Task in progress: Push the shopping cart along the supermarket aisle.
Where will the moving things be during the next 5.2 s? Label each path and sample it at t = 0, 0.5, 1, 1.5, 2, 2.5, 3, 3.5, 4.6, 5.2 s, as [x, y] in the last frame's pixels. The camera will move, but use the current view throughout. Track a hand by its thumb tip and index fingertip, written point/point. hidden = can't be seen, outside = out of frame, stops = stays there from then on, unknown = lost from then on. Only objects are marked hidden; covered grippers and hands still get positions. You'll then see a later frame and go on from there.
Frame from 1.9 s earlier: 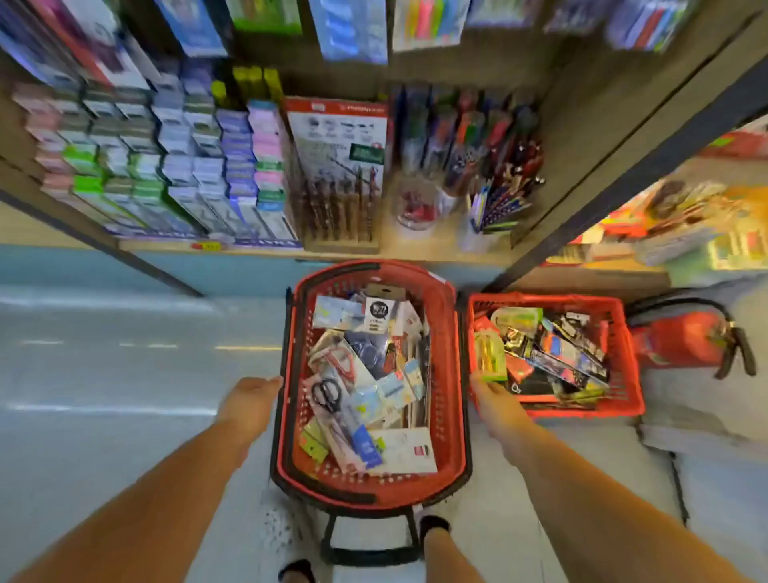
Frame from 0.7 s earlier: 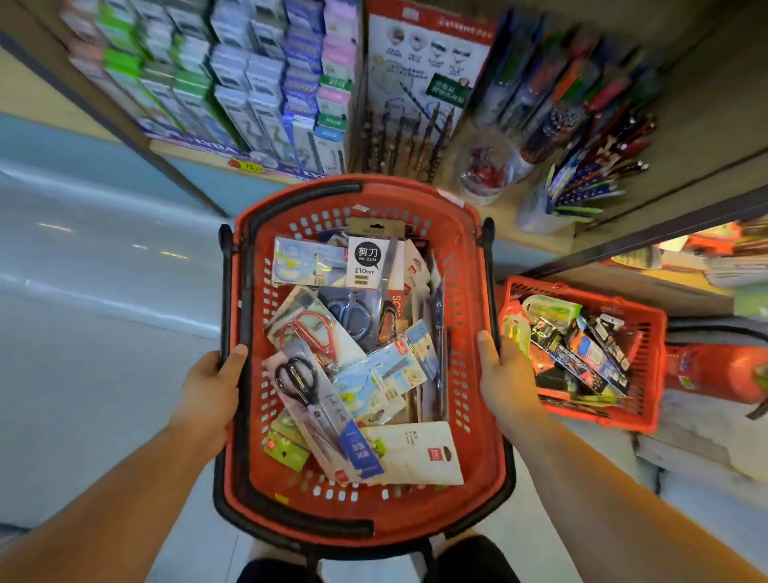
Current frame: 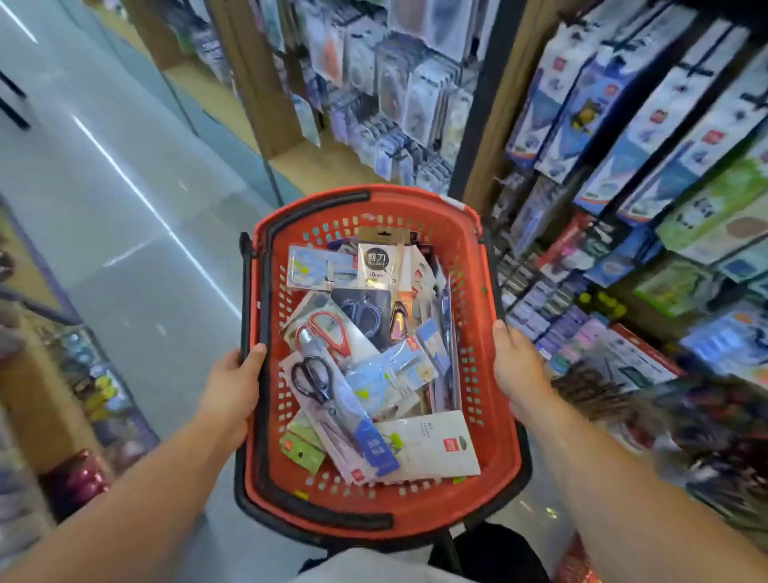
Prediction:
red shopping basket cart: [378, 367] [233, 215] [92, 120] [6, 39] outside outside outside outside outside outside
red-and-white 210mm scissors pack: [384, 276] [213, 146] [73, 73] outside outside outside outside outside outside outside
light blue children's scissors pack: [390, 375] [248, 222] [116, 132] [34, 56] outside outside outside outside outside outside
smaller navy-and-yellow scissors pack with white back: [426, 446] [295, 259] [159, 155] [72, 72] [4, 4] outside outside outside outside outside
larger navy-and-yellow scissors pack: [362, 316] [203, 180] [66, 96] outside outside outside outside outside outside outside
red-handled scissors pack: [326, 337] [174, 204] [43, 121] outside outside outside outside outside outside outside
black-handled scissors pack with blue label: [336, 412] [213, 266] [90, 170] [12, 87] outside outside outside outside outside outside
left hand: [263, 345]/[271, 355] [107, 220]/[126, 235] outside outside outside outside outside outside outside outside
right hand: [498, 320]/[481, 336] [314, 146]/[312, 172] [169, 66]/[171, 91] outside/[89, 31] outside outside outside outside outside outside

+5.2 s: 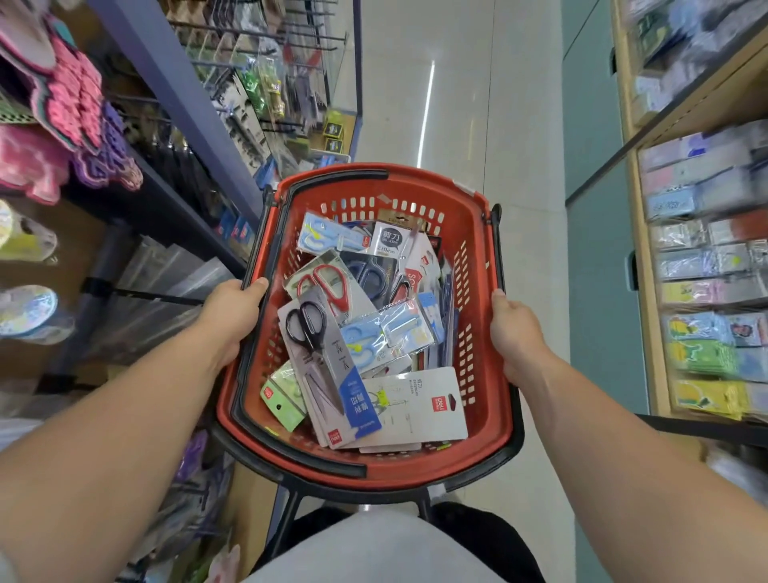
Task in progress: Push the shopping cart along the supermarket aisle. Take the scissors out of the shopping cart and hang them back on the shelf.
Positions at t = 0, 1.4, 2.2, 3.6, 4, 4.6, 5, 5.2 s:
red shopping basket cart: [374, 331] [394, 311] stops
light blue children's scissors pack: [386, 337] hidden [412, 308] stops
smaller navy-and-yellow scissors pack with white back: [410, 408] hidden [396, 395] stops
larger navy-and-yellow scissors pack: [368, 278] [371, 272] [371, 272] [371, 272] [371, 272] [371, 272] [371, 272] [340, 330]
red-handled scissors pack: [326, 290] [331, 292] [331, 292] [331, 292] [342, 328] [318, 263] [299, 400] [287, 433]
red-handled scissors pack: hidden hidden [255, 479] [294, 413] hidden hidden hidden hidden
black-handled scissors pack with blue label: [329, 367] [360, 393] [330, 371] [327, 362] [307, 416] [304, 409] [388, 452] [386, 480]
left hand: [264, 276]/[269, 295] [409, 439]/[350, 378] [224, 477]/[218, 458] [285, 377]/[277, 375] [298, 397]/[266, 393] [293, 391]/[262, 385] [306, 376]/[273, 370] [290, 408]/[253, 400]
right hand: [499, 286]/[477, 313] [372, 357]/[372, 357] [305, 359]/[321, 316] [331, 356]/[336, 355] [355, 279]/[294, 304] [343, 275]/[345, 255] [331, 379]/[357, 369] [352, 306]/[312, 272]

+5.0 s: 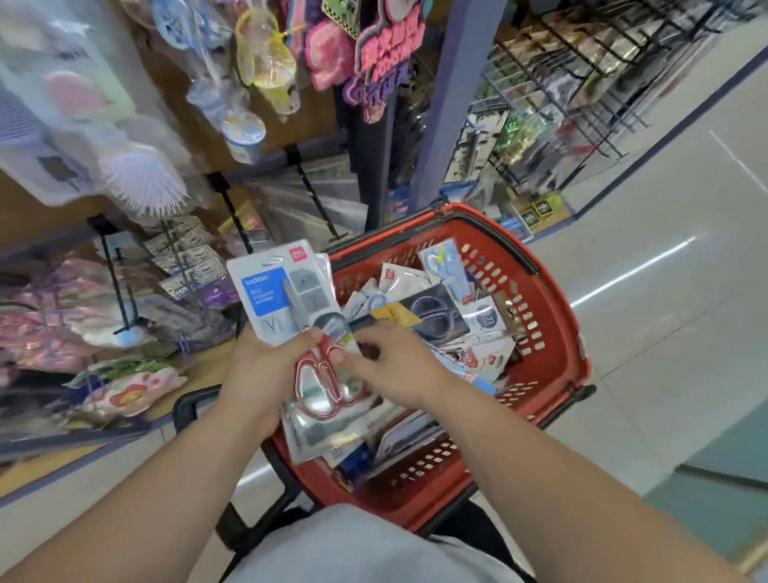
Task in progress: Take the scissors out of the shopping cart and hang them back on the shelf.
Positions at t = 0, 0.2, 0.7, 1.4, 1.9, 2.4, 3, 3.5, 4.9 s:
red-and-white 210mm scissors pack: [474, 322] [474, 322] [474, 322] [474, 322] [474, 322] [474, 322] [474, 322] [474, 322] [409, 325]
light blue children's scissors pack: [466, 375] [466, 375] [466, 375] [466, 375] [364, 340] [365, 303] [404, 309] [377, 348] [349, 346]
smaller navy-and-yellow scissors pack with white back: [359, 417] [359, 417] [359, 417] [359, 417] [338, 331] [362, 338] [366, 317] [352, 347] [342, 345]
larger navy-and-yellow scissors pack: [408, 319] [377, 332] [408, 311] [296, 355] [254, 364] [249, 366] [300, 335] [312, 297] hidden
red-handled scissors pack: [300, 339] [271, 347] [265, 354] hidden hidden hidden hidden hidden hidden
black-handled scissors pack with blue label: [306, 439] [284, 453] [290, 460] hidden hidden hidden hidden hidden hidden
left hand: [321, 331]/[310, 304] [291, 337]/[280, 306] [285, 339]/[268, 312] [293, 337]/[275, 319] [262, 342]/[234, 323] [256, 344]/[230, 326] [307, 292]/[298, 285] [372, 335]/[363, 308] [340, 316]/[332, 295]
right hand: [331, 352]/[354, 366] [403, 328]/[405, 278] [436, 326]/[460, 300] [363, 366]/[376, 352] [371, 375]/[378, 327] [378, 325]/[386, 299] [387, 303]/[391, 297] [358, 341]/[373, 288] [412, 346]/[389, 282]

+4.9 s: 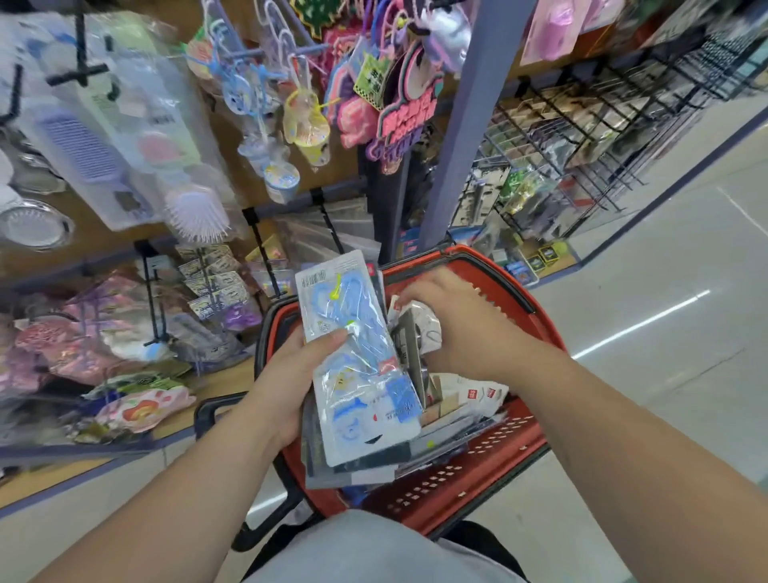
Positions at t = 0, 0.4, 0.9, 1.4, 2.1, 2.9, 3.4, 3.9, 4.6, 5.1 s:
red-and-white 210mm scissors pack: [412, 349] [399, 360] [418, 348] [430, 337] outside hidden hidden hidden hidden hidden
light blue children's scissors pack: [358, 358] [353, 358] [359, 355] [342, 385] hidden hidden hidden hidden hidden hidden
smaller navy-and-yellow scissors pack with white back: [350, 363] [342, 366] [342, 362] [320, 390] outside hidden hidden hidden hidden hidden
larger navy-and-yellow scissors pack: hidden [360, 293] [360, 294] [348, 342] outside hidden hidden hidden hidden outside
left hand: [351, 335]/[345, 318] [338, 340]/[335, 324] [335, 340]/[339, 325] [310, 363]/[330, 353] outside unknown
right hand: [413, 367]/[396, 309] [396, 352]/[379, 338] [421, 315]/[404, 334] [432, 369]/[434, 330] [33, 360]/[4, 311] unknown

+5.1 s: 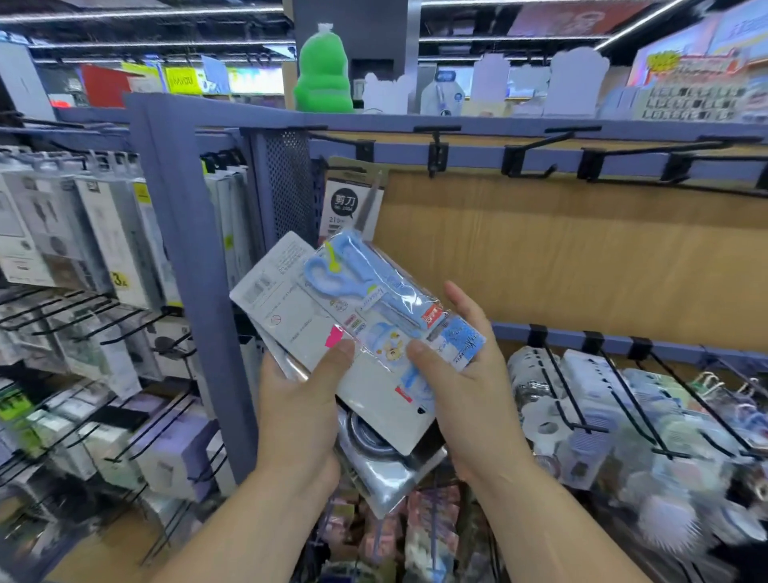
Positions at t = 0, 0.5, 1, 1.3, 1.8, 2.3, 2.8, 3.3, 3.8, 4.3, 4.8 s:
light blue children's scissors pack: [394, 310] [433, 306] [474, 283] [432, 248] [434, 248] [438, 226] [437, 215] stops
smaller navy-and-yellow scissors pack with white back: [330, 343] [336, 329] [323, 313] [311, 311] [307, 305] [323, 295] [348, 295] [432, 277] [421, 305] [448, 330] [453, 324]
larger navy-and-yellow scissors pack: [360, 421] [370, 413] [348, 396] [338, 396] [331, 390] [339, 376] [361, 377] [361, 338] [368, 338] [388, 342] [371, 348]
left hand: [347, 345]/[325, 322] [343, 339]/[323, 317] [327, 320]/[308, 298] [316, 318]/[296, 294] [311, 313]/[291, 287] [321, 304]/[305, 276] [351, 302]/[336, 283] [367, 326]/[356, 304] [384, 320]/[364, 302] [394, 323]/[385, 303] [390, 338]/[364, 311]
right hand: [414, 343]/[445, 284] [446, 329]/[490, 297] [488, 240]/[476, 239] [441, 189]/[430, 199] [443, 188]/[436, 212] [438, 185]/[443, 194] [372, 312]/[382, 310] [455, 314]/[443, 299] [455, 360]/[432, 333] [456, 366]/[455, 331] [455, 365]/[471, 334]

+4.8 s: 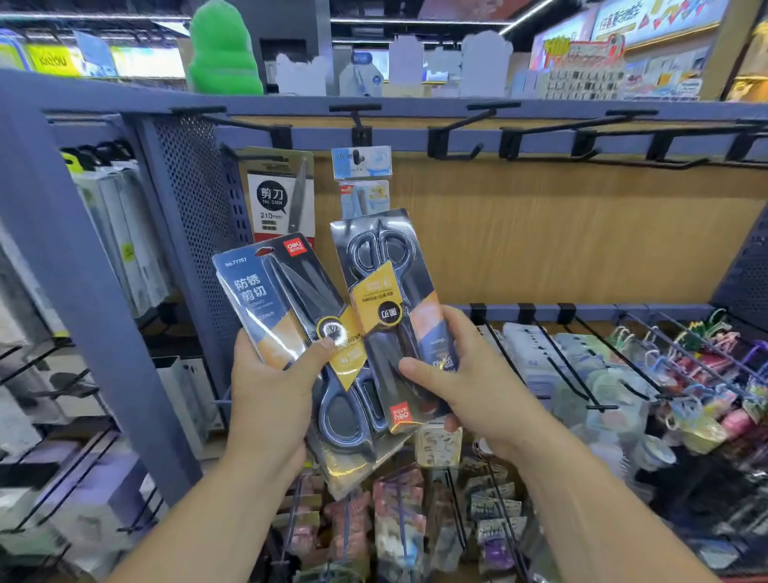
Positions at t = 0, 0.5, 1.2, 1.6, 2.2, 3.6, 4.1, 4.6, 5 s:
smaller navy-and-yellow scissors pack with white back: [394, 319] [469, 308] [477, 252] [453, 236] [446, 211] [446, 211] [446, 211] hidden hidden
larger navy-and-yellow scissors pack: [310, 355] [309, 348] [317, 335] [333, 329] [353, 327] [511, 316] [528, 266] [476, 269] [456, 256]
red-handled scissors pack: hidden hidden hidden hidden hidden [353, 347] [380, 330] [357, 319] [347, 319]
left hand: [330, 341]/[297, 314] [326, 332]/[294, 306] [331, 321]/[304, 293] [337, 316]/[315, 283] [359, 322]/[344, 283] [345, 320]/[346, 300] [370, 298]/[369, 271] [346, 295]/[341, 267] [336, 293]/[330, 266]
right hand: [401, 359]/[413, 324] [504, 284]/[512, 267] [477, 178]/[478, 166] [448, 178]/[452, 174] [384, 297]/[393, 266] [496, 347]/[513, 317] [539, 289]/[543, 280] [484, 284]/[485, 275] [460, 263]/[463, 266]

